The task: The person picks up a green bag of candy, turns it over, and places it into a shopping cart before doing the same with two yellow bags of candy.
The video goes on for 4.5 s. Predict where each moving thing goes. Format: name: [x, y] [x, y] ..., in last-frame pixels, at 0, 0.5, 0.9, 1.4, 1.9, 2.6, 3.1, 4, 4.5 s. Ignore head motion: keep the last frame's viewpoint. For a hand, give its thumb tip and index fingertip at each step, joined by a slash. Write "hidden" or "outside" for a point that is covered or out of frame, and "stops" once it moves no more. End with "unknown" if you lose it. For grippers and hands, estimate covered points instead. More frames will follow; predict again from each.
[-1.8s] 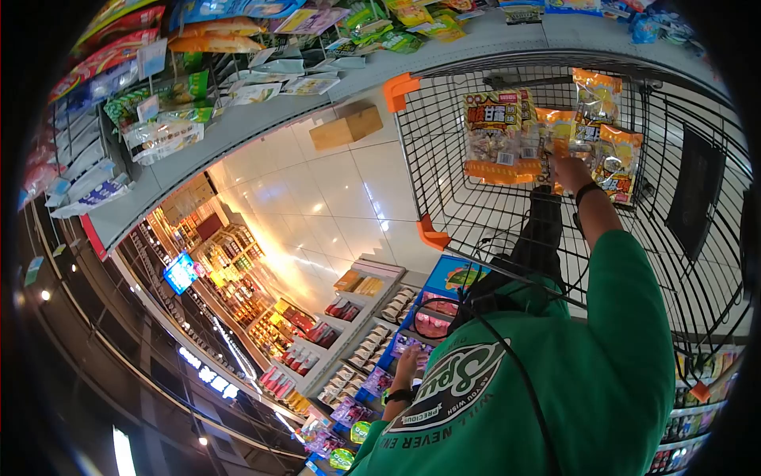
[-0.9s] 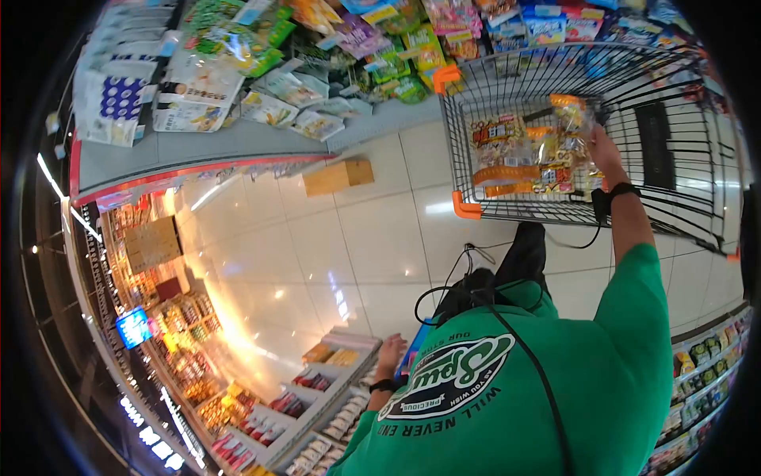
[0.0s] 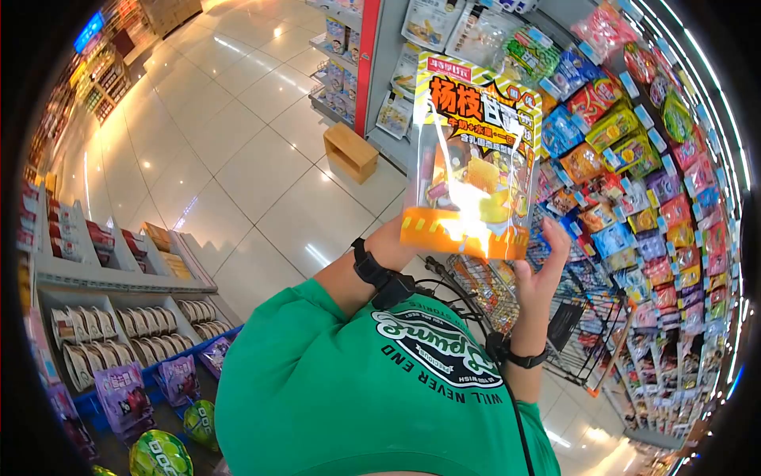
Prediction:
yellow and orange candy bag: [473, 157] [477, 179] [545, 198] [532, 171] [566, 210] [551, 240] [506, 257] [482, 254] [482, 254]
left hand: [429, 156]/[482, 168] [430, 199]/[467, 219] [496, 198]/[515, 185] [467, 175]/[467, 173] [474, 177]/[474, 186] [424, 145]/[427, 150] [355, 244]/[352, 247] [401, 315]/[391, 316] [401, 303]/[392, 303]
right hand: [515, 257]/[552, 221] [514, 269]/[494, 264] [517, 240]/[485, 240] [557, 255]/[551, 219] [558, 332]/[569, 263] [575, 285]/[567, 272] [530, 270]/[524, 270] [515, 294]/[518, 294] [523, 313]/[525, 316]

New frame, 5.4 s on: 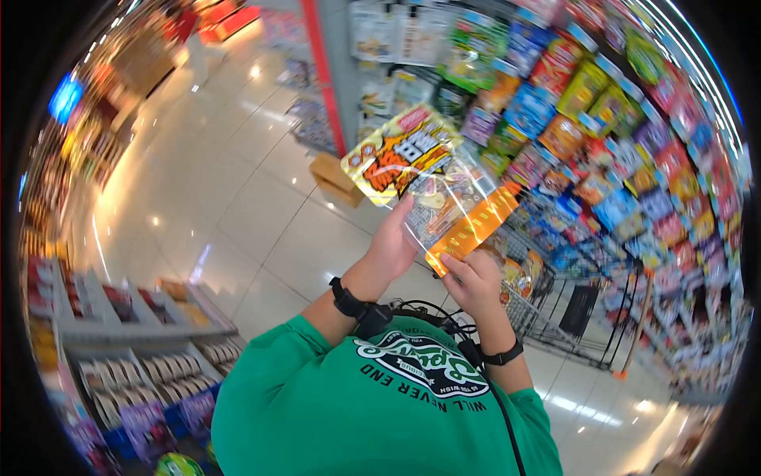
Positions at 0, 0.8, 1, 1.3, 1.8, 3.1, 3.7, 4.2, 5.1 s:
yellow and orange candy bag: [428, 188] [400, 156] [427, 173] [450, 185] [457, 192] [515, 196] [534, 264] [497, 251] [497, 251]
left hand: [412, 198]/[431, 190] [309, 226]/[326, 172] [336, 234]/[361, 180] [354, 232]/[380, 185] [361, 225]/[398, 190] [473, 196]/[493, 182] [418, 218]/[418, 217] [481, 249]/[477, 247] [481, 258]/[475, 258]
right hand: [450, 269]/[449, 260] [489, 252]/[484, 225] [516, 262]/[502, 224] [519, 309]/[508, 269] [520, 315]/[539, 243] [563, 257]/[565, 226] [549, 271]/[547, 271] [510, 271]/[508, 274] [521, 282]/[521, 286]

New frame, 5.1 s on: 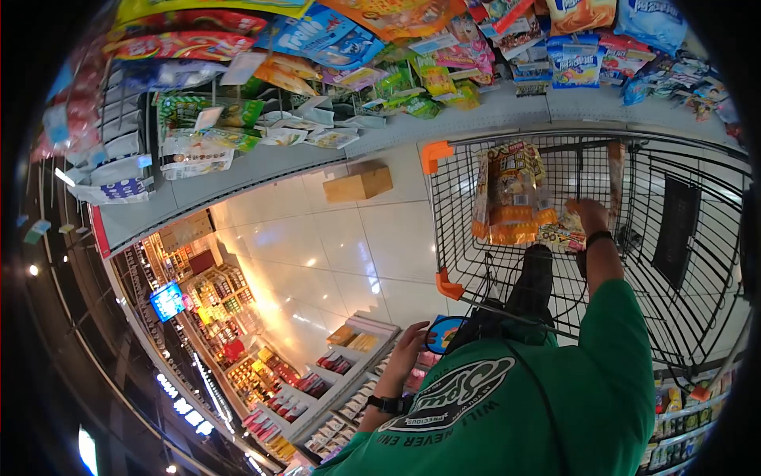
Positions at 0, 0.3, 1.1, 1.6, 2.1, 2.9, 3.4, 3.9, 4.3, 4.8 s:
yellow and orange candy bag: [566, 226] [593, 233] [289, 395] [257, 396] [276, 435] [360, 340] [594, 256] [520, 191] stops
yellow and orange candy bag: [616, 178] [616, 178] [616, 178] [616, 178] [616, 178] [616, 178] [616, 178] [616, 178] [616, 178] [640, 184]
left hand: [422, 337]/[428, 324] [409, 335]/[415, 322] [274, 434]/[276, 418] [274, 441]/[258, 423] [277, 449]/[264, 437] [314, 378]/[323, 366] [393, 357]/[392, 353] [397, 357]/[397, 352] [397, 384]/[397, 389] [397, 375]/[399, 380]
right hand: [578, 206]/[584, 206] [606, 240]/[608, 234] [318, 436]/[310, 437] [325, 472]/[314, 443] outside [359, 428]/[358, 411] [580, 318]/[581, 303] [578, 229]/[580, 227] [634, 220]/[631, 221] [622, 208]/[618, 217]

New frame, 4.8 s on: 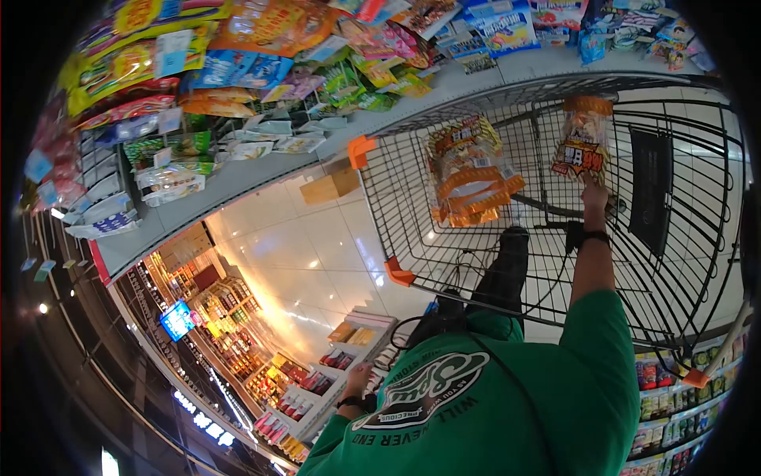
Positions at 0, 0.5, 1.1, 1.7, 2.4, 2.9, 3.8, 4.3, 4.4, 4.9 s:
yellow and orange candy bag: [584, 140] [551, 181] [323, 415] [305, 432] [283, 420] [269, 418] [272, 413] [272, 387] [279, 391] [292, 361]
left hand: [370, 365]/[373, 369] [358, 320]/[347, 311] [309, 411]/[298, 406] [281, 442]/[277, 437] [259, 431]/[256, 427] [279, 431]/[269, 413] [286, 423]/[292, 443] [284, 412]/[281, 399] [281, 408]/[278, 391] [298, 389]/[296, 374]
right hand: [587, 172]/[584, 183] [557, 197]/[549, 204] [315, 444]/[322, 442] [289, 456]/[287, 447] [302, 447]/[299, 435] [294, 465]/[282, 453] [311, 452]/[301, 454] [298, 440]/[289, 419] [297, 436]/[291, 414] [319, 398]/[315, 379]

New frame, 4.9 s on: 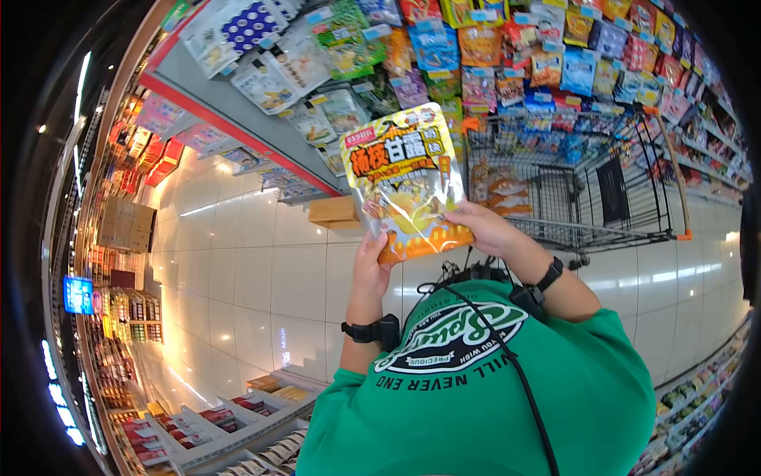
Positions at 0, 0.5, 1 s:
yellow and orange candy bag: [408, 184] [416, 149] [355, 141]
left hand: [381, 234]/[383, 220] [418, 196]/[409, 192] [375, 181]/[366, 178]
right hand: [448, 212]/[436, 204] [460, 173]/[449, 180] [426, 141]/[407, 131]

